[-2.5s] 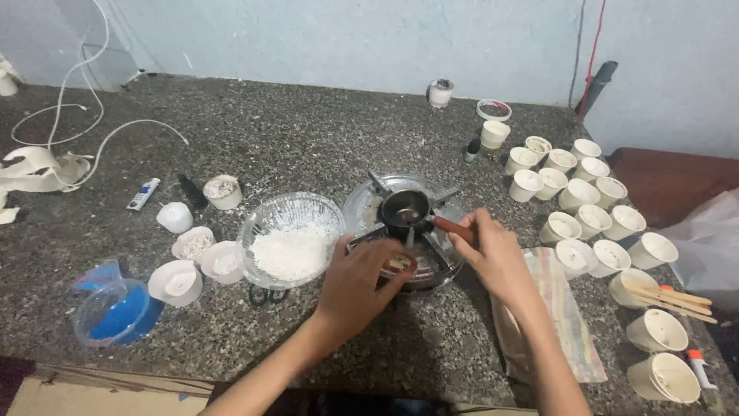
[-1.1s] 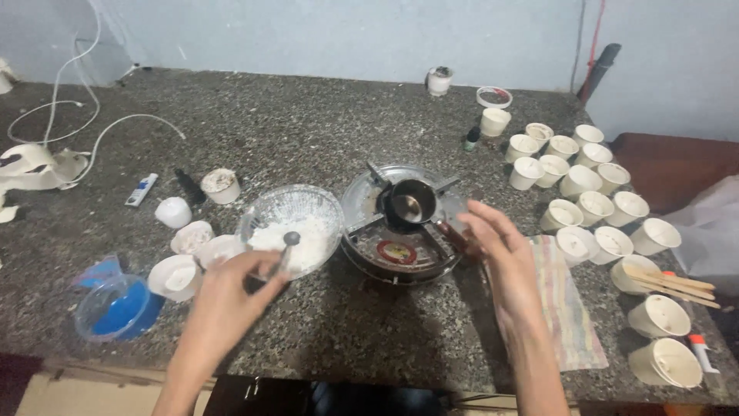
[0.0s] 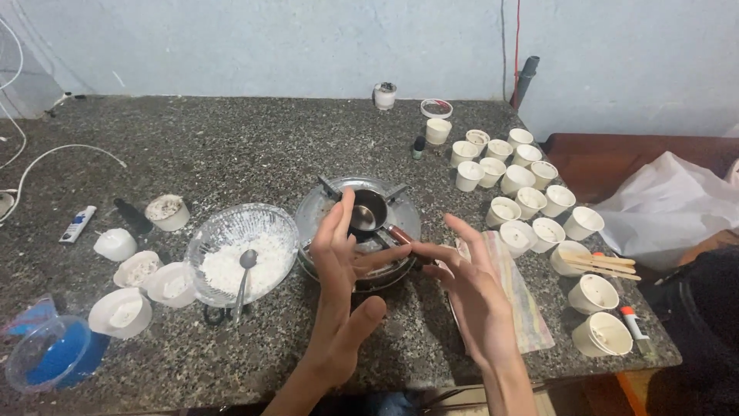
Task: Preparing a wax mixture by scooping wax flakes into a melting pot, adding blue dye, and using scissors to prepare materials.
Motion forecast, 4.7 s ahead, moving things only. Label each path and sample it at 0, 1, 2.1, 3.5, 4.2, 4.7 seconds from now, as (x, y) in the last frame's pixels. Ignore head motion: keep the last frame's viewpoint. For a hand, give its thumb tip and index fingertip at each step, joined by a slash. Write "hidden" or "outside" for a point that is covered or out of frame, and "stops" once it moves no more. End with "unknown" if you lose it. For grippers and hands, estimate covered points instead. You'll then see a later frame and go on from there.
small black melting pot with wooden handle: (366, 214) (366, 214) (363, 208) (374, 195) (357, 193) (364, 209)
left hand: (378, 298)/(345, 204) (297, 258)/(300, 209) (358, 298)/(323, 234) (341, 287)/(325, 277) (347, 290)/(337, 303) (356, 288)/(338, 296)
right hand: (461, 261)/(444, 220) (424, 247)/(433, 219) (403, 234)/(416, 246) (417, 231)/(418, 246) (400, 227)/(405, 246) (403, 236)/(415, 248)

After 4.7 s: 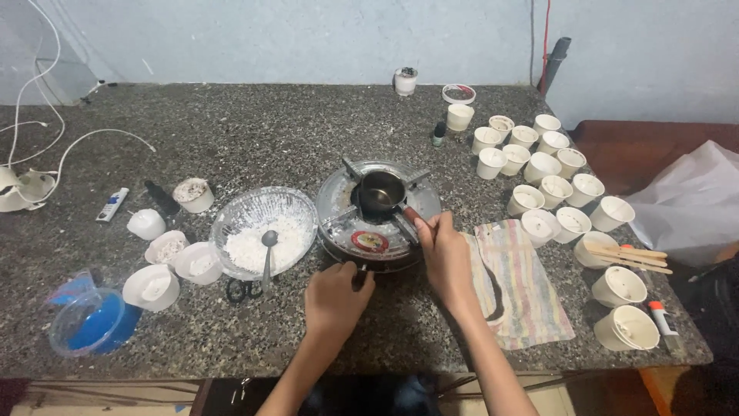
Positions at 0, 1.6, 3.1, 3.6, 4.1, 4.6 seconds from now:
small black melting pot with wooden handle: (381, 193) (378, 193) (320, 207) (316, 196) (273, 210) (268, 215)
metal spoon: (268, 259) (268, 259) (214, 247) (222, 237) (221, 205) (244, 233)
right hand: (420, 222)/(432, 234) (416, 211)/(430, 221) (357, 247)/(360, 241) (351, 232)/(368, 243) (307, 234)/(328, 239) (306, 234)/(322, 246)

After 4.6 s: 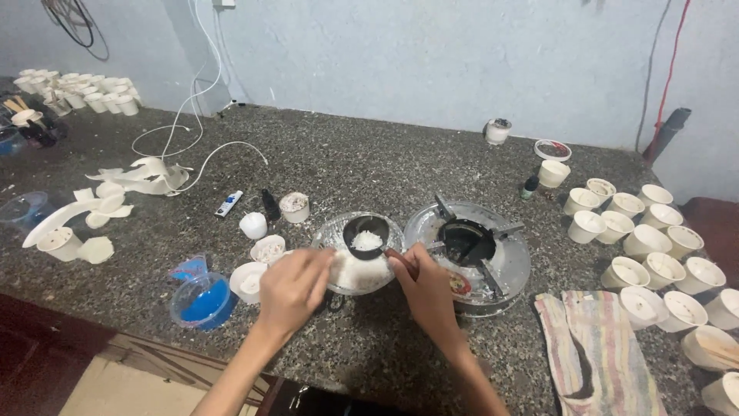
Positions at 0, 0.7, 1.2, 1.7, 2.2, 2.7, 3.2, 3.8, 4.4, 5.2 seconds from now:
small black melting pot with wooden handle: (366, 237) (385, 243) (380, 229) (365, 236) (384, 228) (389, 229) (364, 241) (376, 236) (388, 231) (354, 246)
metal spoon: (338, 248) (321, 257) (312, 239) (348, 243) (307, 238) (326, 257) (319, 229) (314, 230) (324, 263) (336, 249)
left hand: (326, 261)/(329, 260) (297, 255)/(306, 256) (275, 239)/(285, 245) (342, 255)/(342, 251) (286, 236)/(291, 238) (304, 258)/(310, 261) (281, 235)/(292, 236) (291, 247)/(295, 245) (302, 265)/(308, 273) (329, 259)/(332, 259)
right hand: (392, 261)/(404, 275) (413, 270)/(427, 288) (395, 258)/(410, 270) (390, 260)/(403, 269) (407, 258)/(418, 270) (411, 260)/(421, 272) (389, 269)/(404, 277) (401, 265)/(411, 276) (410, 259)/(418, 271) (382, 268)/(395, 279)

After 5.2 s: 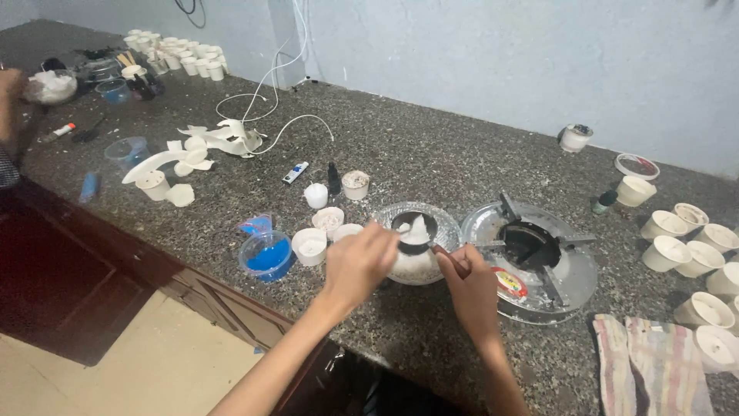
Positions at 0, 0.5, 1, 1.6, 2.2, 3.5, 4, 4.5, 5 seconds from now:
small black melting pot with wooden handle: (415, 231) (446, 219) (464, 216) (443, 222) (437, 224) (468, 308) (490, 278) (486, 274) (479, 235)
metal spoon: (396, 231) (358, 221) (399, 242) (389, 214) (390, 207) (414, 264) (387, 239) (394, 251) (394, 223)
round metal gas stove: (530, 260) (530, 260) (530, 260) (530, 260) (530, 260) (530, 260) (555, 249) (562, 247) (562, 247)
left hand: (392, 238)/(394, 239) (345, 220)/(348, 225) (378, 240)/(383, 250) (357, 204)/(364, 216) (356, 209)/(365, 212) (398, 262)/(402, 262) (371, 234)/(374, 237) (366, 243)/(375, 251) (354, 218)/(365, 226)
right hand: (439, 258)/(450, 271) (468, 251)/(473, 265) (486, 251)/(488, 266) (459, 256)/(471, 268) (456, 252)/(465, 267) (500, 355)/(510, 372) (512, 320)/(517, 334) (506, 315)/(512, 330) (493, 278)/(501, 290)

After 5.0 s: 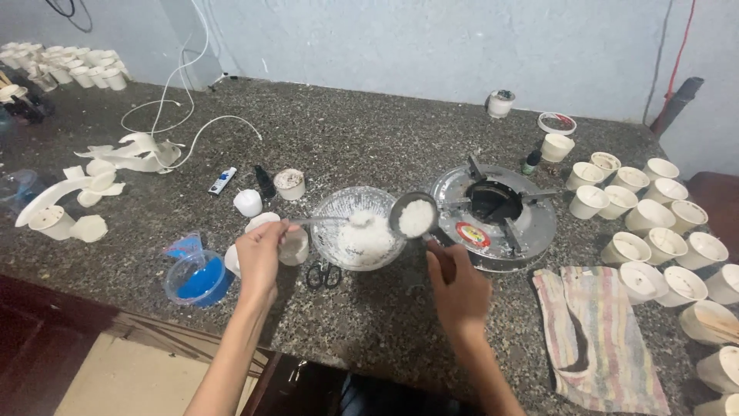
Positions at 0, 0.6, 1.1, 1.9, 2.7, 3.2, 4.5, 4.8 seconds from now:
small black melting pot with wooden handle: (415, 216) (399, 216) (428, 227) (385, 227) (417, 222) (430, 220) (431, 226) (434, 224)
metal spoon: (328, 220) (341, 203) (334, 233) (345, 209) (330, 245) (339, 239) (354, 246) (350, 242)
clear bowl of white wax flakes: (359, 229) (359, 229) (359, 229) (359, 229) (359, 229) (359, 229) (375, 245) (377, 257)
left hand: (285, 222)/(298, 228) (313, 218)/(317, 217) (306, 230)/(318, 232) (304, 209)/(317, 213) (300, 239)/(309, 241) (302, 232)/(313, 240) (330, 238)/(336, 239) (315, 235)/(326, 240)
right hand: (433, 257)/(443, 266) (422, 251)/(429, 261) (451, 266)/(456, 282) (411, 265)/(417, 268) (442, 260)/(447, 275) (448, 263)/(453, 274) (452, 266)/(456, 280) (454, 270)/(458, 281)

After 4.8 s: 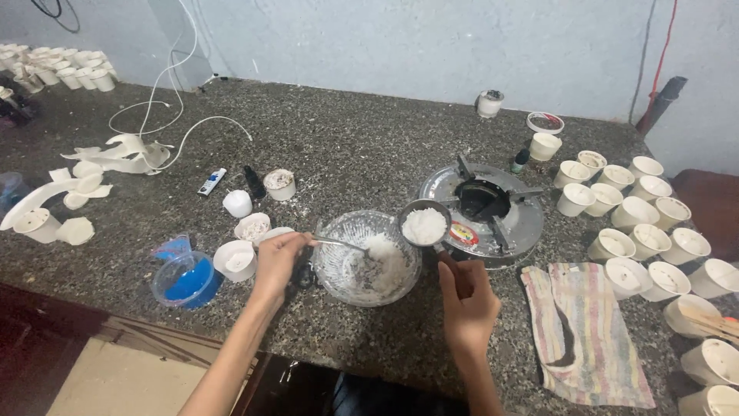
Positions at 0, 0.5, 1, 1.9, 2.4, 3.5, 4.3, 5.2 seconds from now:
small black melting pot with wooden handle: (424, 224) (390, 241) (414, 233) (415, 242) (421, 243) (400, 253) (433, 244) (431, 245)
metal spoon: (341, 243) (351, 236) (367, 304) (353, 263) (354, 272) (373, 264) (365, 258) (374, 274)
clear bowl of white wax flakes: (367, 258) (370, 264) (370, 264) (370, 264) (378, 266) stops
left hand: (305, 236)/(316, 241) (322, 240)/(330, 235) (333, 309)/(342, 311) (329, 267)/(338, 266) (323, 263)/(332, 269) (343, 272)/(354, 272) (342, 266)/(352, 272) (349, 284)/(364, 283)
right hand: (443, 269)/(448, 280) (415, 282)/(420, 292) (437, 275)/(442, 289) (440, 282)/(445, 297) (444, 286)/(450, 301) (426, 297)/(430, 303) (458, 293)/(461, 304) (454, 293)/(457, 306)

